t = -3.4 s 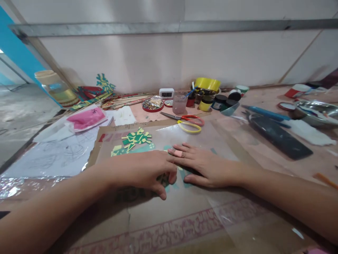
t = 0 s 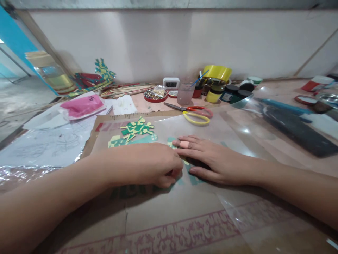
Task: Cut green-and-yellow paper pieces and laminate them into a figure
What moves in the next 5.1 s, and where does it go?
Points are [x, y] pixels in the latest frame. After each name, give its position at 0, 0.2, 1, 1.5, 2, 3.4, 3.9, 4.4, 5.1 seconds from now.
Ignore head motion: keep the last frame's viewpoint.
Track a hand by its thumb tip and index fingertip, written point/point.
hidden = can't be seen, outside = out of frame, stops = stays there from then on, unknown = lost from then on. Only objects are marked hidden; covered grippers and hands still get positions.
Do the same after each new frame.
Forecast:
clear plastic laminating film: [211, 166] [211, 167] [211, 165] [213, 164] [217, 158] [228, 154] [235, 149] [231, 148] [238, 151]
spiky green-and-yellow paper figure piece: [137, 129] [137, 129] [137, 129] [137, 129] [137, 129] [137, 129] [137, 129] [136, 128] [141, 114]
left hand: [169, 177]/[170, 184] [172, 197]/[174, 184] unknown
right hand: [190, 172]/[172, 153] [189, 172]/[173, 153] [189, 171]/[172, 152] [194, 163]/[186, 169] [193, 157]/[198, 163] [203, 142]/[188, 139] [205, 141]/[194, 138] [204, 143]/[193, 137] [205, 142]/[193, 136]

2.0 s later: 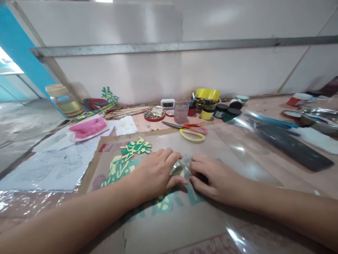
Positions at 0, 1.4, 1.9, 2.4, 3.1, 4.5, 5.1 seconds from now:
clear plastic laminating film: [214, 176] [224, 172] [231, 167] [228, 165] [235, 168] [238, 169] [239, 170]
spiky green-and-yellow paper figure piece: [136, 148] [136, 148] [136, 148] [138, 148] [142, 137] [181, 156] [185, 167]
left hand: [189, 181]/[180, 159] [172, 162]/[173, 162] [154, 134]/[157, 135] [136, 150]/[137, 142] [145, 130]/[141, 134] [174, 147]/[173, 150] [181, 157]/[171, 165]
right hand: [192, 176]/[197, 182] [201, 160]/[187, 157] [203, 158]/[193, 156] [203, 160]/[192, 155] [202, 159]/[192, 154] [207, 157]/[204, 158] [207, 157]/[203, 161]

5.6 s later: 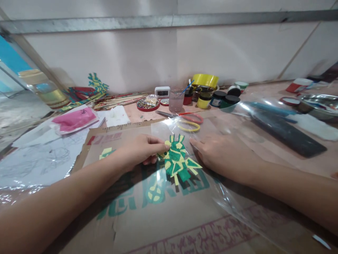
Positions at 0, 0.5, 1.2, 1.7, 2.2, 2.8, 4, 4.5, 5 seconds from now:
clear plastic laminating film: [230, 159] [234, 159] [234, 157] [234, 158] [234, 158] [230, 155] [220, 158] [223, 157] [220, 157]
spiky green-and-yellow paper figure piece: [177, 159] [176, 161] [175, 161] [175, 161] [175, 164] [173, 162] [171, 169] stops
left hand: [172, 148]/[164, 156] [173, 148]/[165, 157] [172, 150]/[168, 156] [173, 149]/[166, 158] [167, 152]/[167, 148] [156, 153]/[150, 159] unknown
right hand: [201, 147]/[198, 151] [199, 148]/[197, 149] [212, 147]/[205, 151] unknown

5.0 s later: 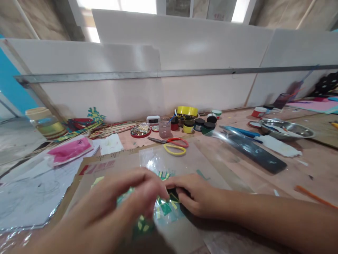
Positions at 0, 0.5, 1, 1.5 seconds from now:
clear plastic laminating film: [203, 180] [207, 178] [210, 171] [216, 184]
spiky green-and-yellow paper figure piece: [166, 198] [166, 198] [161, 188] [165, 197]
left hand: [148, 176]/[154, 183] [153, 161]/[149, 170] [161, 176]/[159, 185] [158, 187]/[166, 170]
right hand: [179, 193]/[160, 189] [178, 183]/[164, 178] [186, 150]/[177, 144] [174, 145]/[171, 141]

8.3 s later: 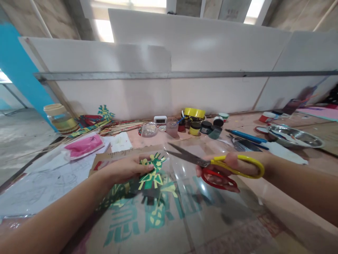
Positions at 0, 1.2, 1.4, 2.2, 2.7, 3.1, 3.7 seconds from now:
clear plastic laminating film: [206, 176] [211, 166] [212, 167] [211, 171] [211, 175] [208, 180] [207, 182]
spiky green-and-yellow paper figure piece: [153, 173] [162, 176] [164, 177] [166, 189] [163, 196] [159, 198] [159, 203]
red-and-yellow handled scissors: [214, 168] hidden hidden [207, 193] [221, 182] [219, 178] [215, 175]
left hand: [157, 167]/[159, 165] [167, 170]/[166, 175] [169, 172]/[168, 174] [174, 181]/[169, 184] [169, 192]/[164, 200] [165, 195]/[159, 208] [165, 202]/[161, 213]

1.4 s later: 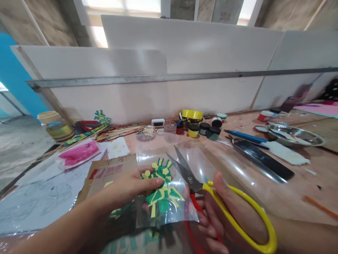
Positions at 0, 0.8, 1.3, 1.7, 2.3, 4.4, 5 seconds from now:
clear plastic laminating film: [211, 173] [210, 176] [210, 182] [207, 187] [206, 189] [211, 198] [228, 195]
spiky green-and-yellow paper figure piece: [161, 186] [164, 198] [160, 206] [157, 209] [156, 214] [160, 218] [167, 241]
red-and-yellow handled scissors: hidden [207, 201] [221, 191] [219, 186] [214, 181] [182, 179] [207, 165]
left hand: [166, 180]/[166, 181] [171, 190]/[167, 192] [167, 202]/[162, 211] [162, 206]/[157, 220] [163, 213]/[159, 225] [164, 219]/[158, 218] [171, 252]/[158, 250]

